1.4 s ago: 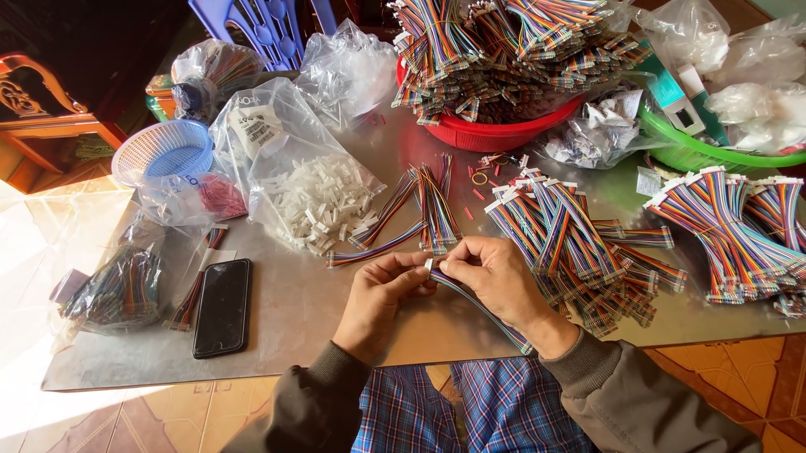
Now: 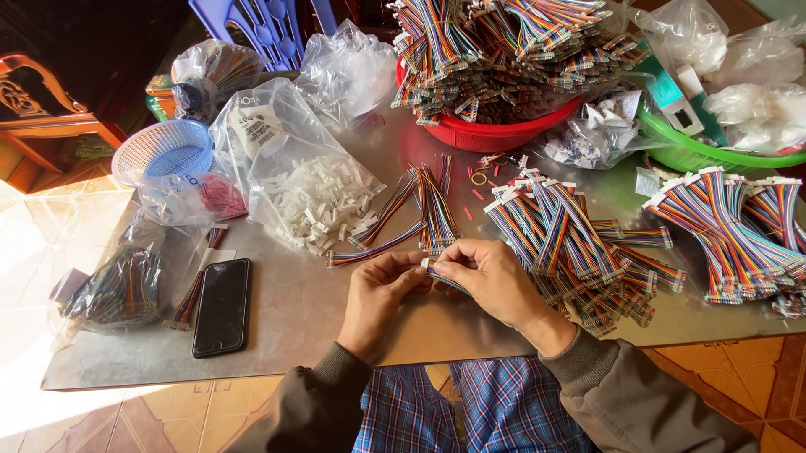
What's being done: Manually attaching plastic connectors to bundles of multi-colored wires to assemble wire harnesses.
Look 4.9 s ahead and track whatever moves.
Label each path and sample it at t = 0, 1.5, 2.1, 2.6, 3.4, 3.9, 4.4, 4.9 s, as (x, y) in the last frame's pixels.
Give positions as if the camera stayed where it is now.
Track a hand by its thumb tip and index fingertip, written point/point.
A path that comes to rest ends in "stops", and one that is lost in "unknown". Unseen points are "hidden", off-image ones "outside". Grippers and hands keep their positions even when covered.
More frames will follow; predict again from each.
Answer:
rainbow wire harness with white connector: (476, 299) (538, 220) hidden hidden hidden hidden hidden hidden
multi-colored wire bundle: (380, 247) (380, 247) (411, 226) (468, 242) (414, 223) (417, 223) (437, 233) (451, 253)
left hand: (425, 271)/(425, 259) (359, 266)/(364, 256) (372, 255)/(369, 248) (441, 292)/(424, 279) (424, 273)/(426, 280) (424, 274)/(427, 282) (426, 279)/(433, 286) (438, 293)/(439, 300)
right hand: (439, 266)/(437, 272) (528, 208)/(540, 184) (420, 264)/(415, 273) (436, 252)/(445, 267) (419, 277)/(423, 274) (425, 267)/(431, 272) (425, 276)/(421, 273) (439, 255)/(434, 246)

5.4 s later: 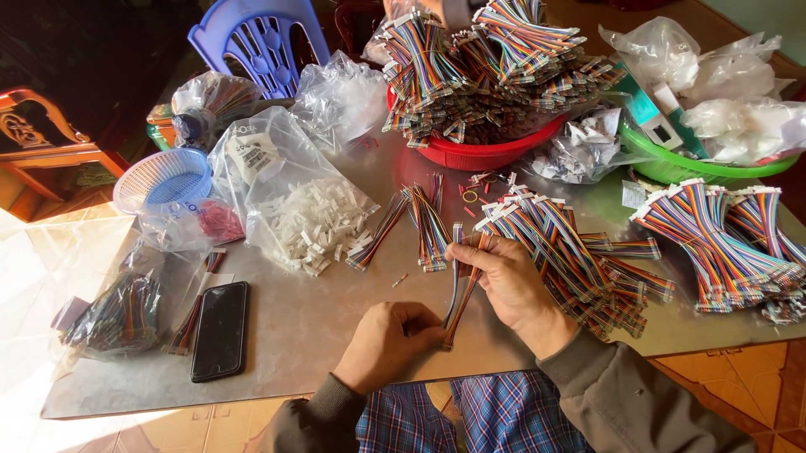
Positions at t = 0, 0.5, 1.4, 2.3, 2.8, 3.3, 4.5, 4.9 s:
multi-colored wire bundle: (462, 289) (456, 339) (473, 309) (467, 317) (464, 311) (462, 311) (469, 316) (469, 315)
small white plastic connector: hidden hidden hidden (347, 295) (403, 282) (407, 283) (415, 289) (413, 287)
left hand: (445, 338)/(445, 345) (428, 297)/(422, 303) (331, 268)/(328, 242) (367, 293)/(359, 291) (398, 282)/(401, 268) (403, 283)/(407, 274) (409, 293)/(411, 278) (410, 298)/(410, 278)
right hand: (453, 251)/(451, 251) (414, 315)/(418, 315) (429, 278)/(430, 284) (424, 291)/(431, 296) (421, 291)/(425, 299) (422, 292)/(421, 299) (430, 290)/(438, 304) (427, 291)/(435, 304)

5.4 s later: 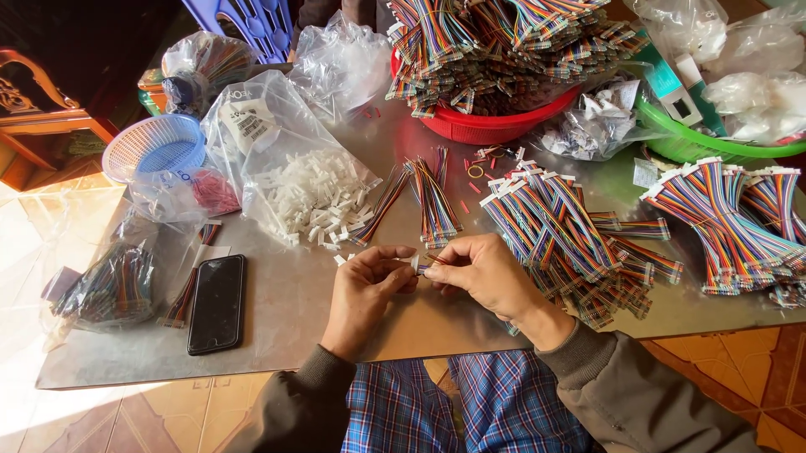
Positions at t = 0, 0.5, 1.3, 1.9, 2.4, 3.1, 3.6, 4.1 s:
multi-colored wire bundle: (472, 291) (471, 290) (466, 293) (462, 298) (462, 256) (416, 223) (424, 220) (430, 225)
small white plastic connector: (414, 263) (416, 263) (413, 257) (414, 255) (461, 199) (396, 165) (400, 164) (416, 171)
left hand: (412, 273)/(411, 253) (412, 272)/(412, 255) (416, 260)/(419, 279) (411, 258)/(415, 276) (467, 307)/(449, 321) (429, 277)/(425, 290) (430, 276)/(431, 287) (436, 286)/(431, 294)
right hand: (426, 271)/(429, 274) (424, 265)/(424, 275) (419, 267)/(420, 278) (419, 269)/(422, 283) (463, 218)/(451, 220) (421, 267)/(420, 270) (424, 269)/(428, 269) (433, 259)/(432, 254)

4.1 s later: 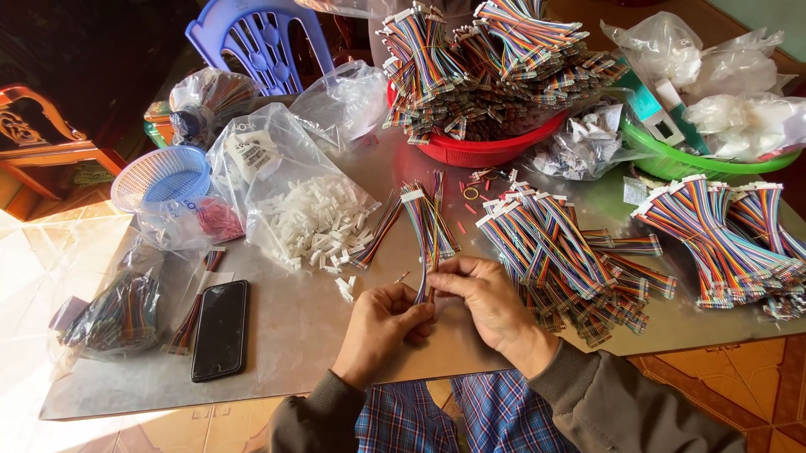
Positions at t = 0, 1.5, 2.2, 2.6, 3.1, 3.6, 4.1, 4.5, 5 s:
multi-colored wire bundle: (427, 247) (447, 344) (460, 325) (469, 319) (471, 313) (467, 320) stops
small white plastic connector: (412, 195) hidden hidden hidden (409, 284) (410, 285) (412, 285) stops
left hand: (434, 305)/(429, 314) (423, 295)/(415, 299) (414, 281)/(410, 295) (423, 279)/(419, 275) (405, 277)/(410, 273) (405, 276)/(411, 273) (408, 277)/(414, 274) (416, 289)/(420, 278) (418, 292)/(417, 277)
right hand: (430, 280)/(430, 275) (415, 309)/(425, 311) (416, 298)/(416, 302) (429, 279)/(430, 286) (432, 278)/(432, 284) (429, 282)/(428, 287) (429, 282)/(430, 289) (432, 281)/(440, 294) (434, 278)/(439, 292)

